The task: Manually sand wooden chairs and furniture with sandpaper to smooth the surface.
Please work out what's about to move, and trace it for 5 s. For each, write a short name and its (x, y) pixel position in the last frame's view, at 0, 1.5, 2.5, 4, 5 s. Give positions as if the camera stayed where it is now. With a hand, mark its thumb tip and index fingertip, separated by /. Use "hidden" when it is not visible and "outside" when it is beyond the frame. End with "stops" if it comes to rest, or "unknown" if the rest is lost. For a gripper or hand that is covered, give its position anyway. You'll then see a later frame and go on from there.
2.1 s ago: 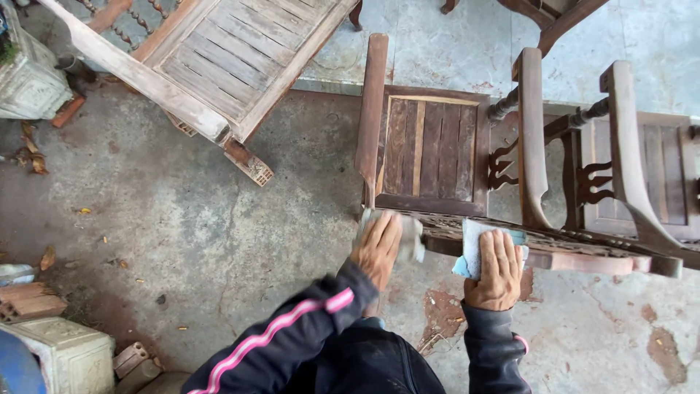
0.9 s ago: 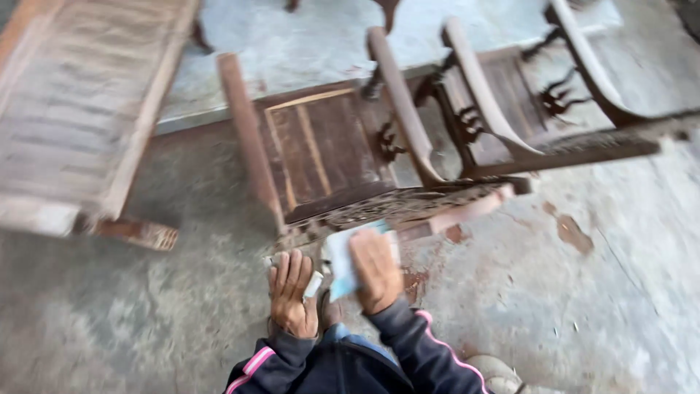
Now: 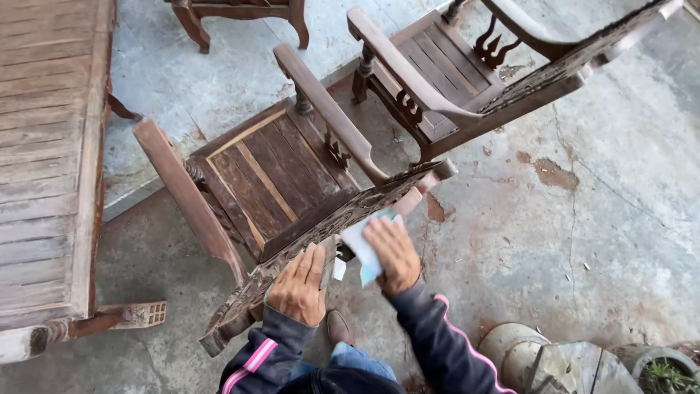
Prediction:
light blue folded sandpaper: (367, 241) (464, 193) (428, 185) (427, 173) (430, 172)
worn white-grey sandpaper: (337, 265) (348, 204) (378, 197) (374, 195) (373, 193)
left hand: (321, 288)/(320, 250) (350, 216)/(340, 209) (380, 206)/(368, 199) stops
right hand: (379, 244)/(379, 222) (467, 206)/(470, 184) (435, 195)/(428, 197) (439, 188)/(428, 166) (447, 198)/(435, 173)

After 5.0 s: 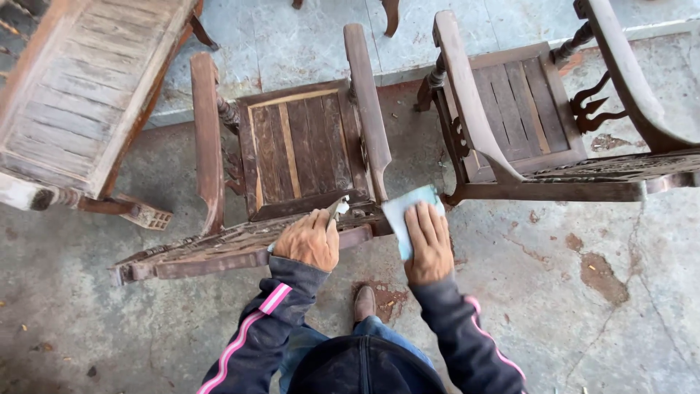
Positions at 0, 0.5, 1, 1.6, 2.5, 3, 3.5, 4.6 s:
light blue folded sandpaper: (411, 213) (414, 226) (412, 213) (410, 210) (441, 231) (406, 211) (408, 219) (403, 202)
right hand: (418, 247)/(413, 216) (412, 244)/(416, 216) (416, 250)/(416, 216) (413, 246)/(411, 211) (436, 235)/(430, 227) (414, 249)/(407, 214) (400, 239)/(401, 215) (405, 233)/(402, 205)

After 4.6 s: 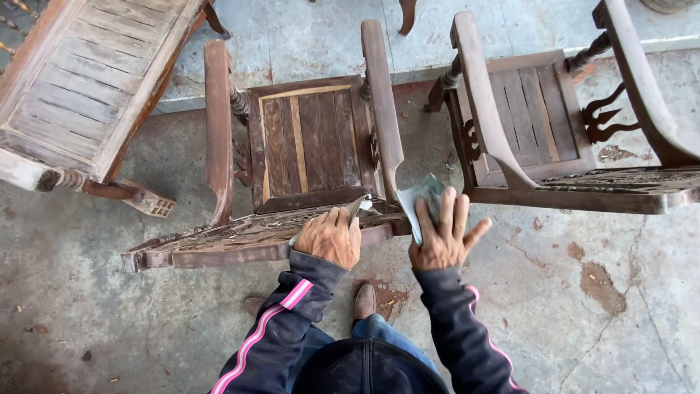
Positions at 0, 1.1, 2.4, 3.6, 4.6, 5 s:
light blue folded sandpaper: (422, 202) (427, 214) (404, 210) (414, 235) (457, 284) (469, 295)
worn white-grey sandpaper: (357, 207) (357, 206) (357, 210) (356, 212) (394, 236) (393, 211)
left hand: (356, 222)/(345, 218) (354, 220)/(344, 219) (356, 222)/(347, 221) (354, 224)/(344, 224) (385, 243)/(401, 226) (401, 217)/(395, 216)
right hand: (423, 234)/(421, 206) (427, 250)/(427, 217) (393, 238)/(398, 215) (424, 253)/(423, 235) (451, 295)/(455, 279) (464, 307)/(469, 292)

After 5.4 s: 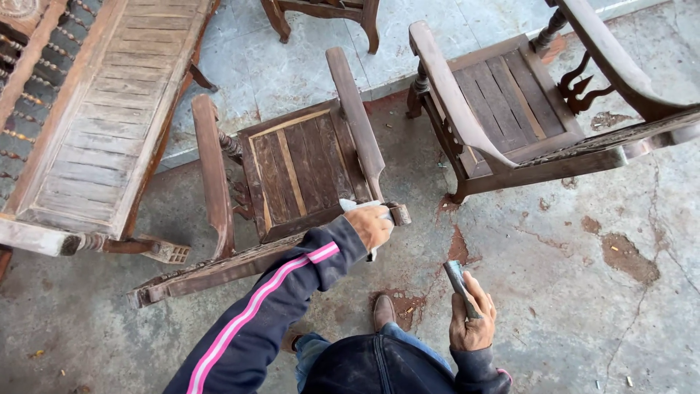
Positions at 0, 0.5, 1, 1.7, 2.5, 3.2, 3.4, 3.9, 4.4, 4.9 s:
light blue folded sandpaper: (460, 287) (461, 288) (456, 288) (410, 220) (402, 211) (421, 221) (429, 243) (401, 215) (401, 222) (394, 223)
worn white-grey sandpaper: (364, 218) (367, 222) (380, 228) (329, 244) (300, 247) (299, 250) (298, 252) (300, 248) stops
left hand: (382, 236)/(379, 235) (388, 240)/(384, 233) (392, 223)/(385, 215) (333, 248)/(332, 233) (302, 256)/(286, 231) (304, 254)/(284, 230) (303, 252)/(282, 229) stops
right hand: (456, 298)/(459, 282) (455, 298)/(461, 280) (452, 297)/(454, 281) (417, 238)/(411, 213) (414, 244)/(401, 213) (420, 232)/(420, 218) (423, 240)/(423, 227) (407, 241)/(397, 213) (392, 240)/(394, 217) (392, 233)/(397, 215)

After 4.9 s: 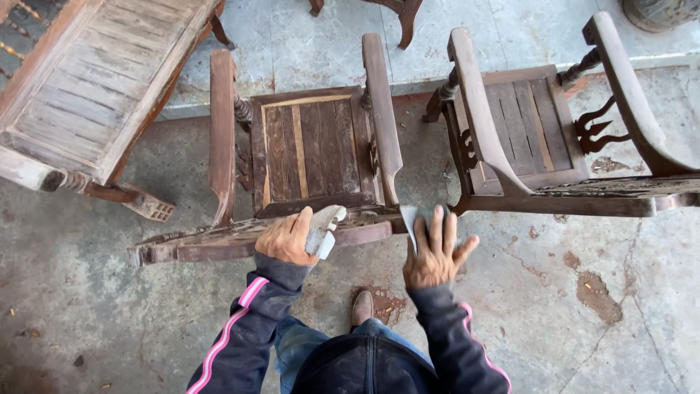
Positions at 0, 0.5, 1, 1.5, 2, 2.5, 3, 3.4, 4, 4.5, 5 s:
light blue folded sandpaper: (416, 223) (406, 206) (405, 228) (405, 207) (440, 232) (421, 211) (454, 260) (441, 220) (430, 230) (429, 209) (427, 208)
right hand: (412, 233)/(420, 215) (407, 223)/(411, 205) (392, 245)/(396, 224) (394, 229)/(397, 210) (439, 249)/(441, 233) (413, 229)/(418, 212) (450, 272)/(450, 259) (440, 226)/(441, 212) (432, 256)/(426, 225) (430, 239)/(424, 209) (435, 243)/(428, 215)

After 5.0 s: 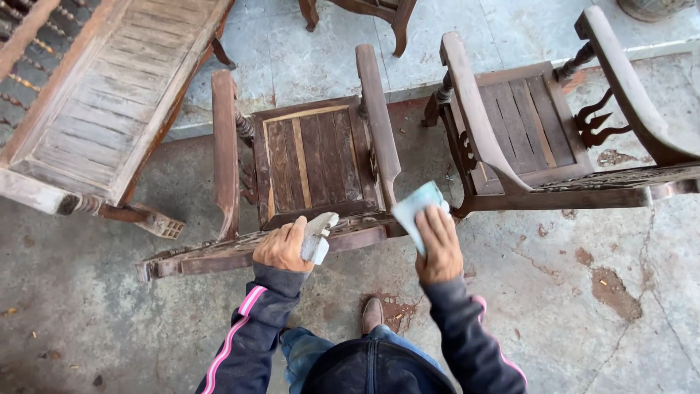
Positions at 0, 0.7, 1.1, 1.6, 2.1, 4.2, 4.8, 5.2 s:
dark wooden armchair with light seat stripes: (313, 187) (313, 187) (313, 187) (313, 187) (313, 187) (318, 56) (310, 4) (315, 7)
light blue folded sandpaper: (419, 211) (421, 207) (420, 224) (434, 225) (429, 215) outside outside outside
worn white-grey sandpaper: (318, 236) (315, 236) (316, 236) (315, 236) (315, 238) outside outside outside
left hand: (319, 241)/(301, 216) (323, 240)/(301, 217) (323, 238)/(302, 215) (323, 238)/(301, 216) (321, 241)/(300, 219) outside outside outside
right hand: (428, 245)/(420, 217) (432, 244)/(427, 216) (430, 255)/(419, 229) (438, 236)/(441, 217) (433, 253)/(427, 223) outside outside outside

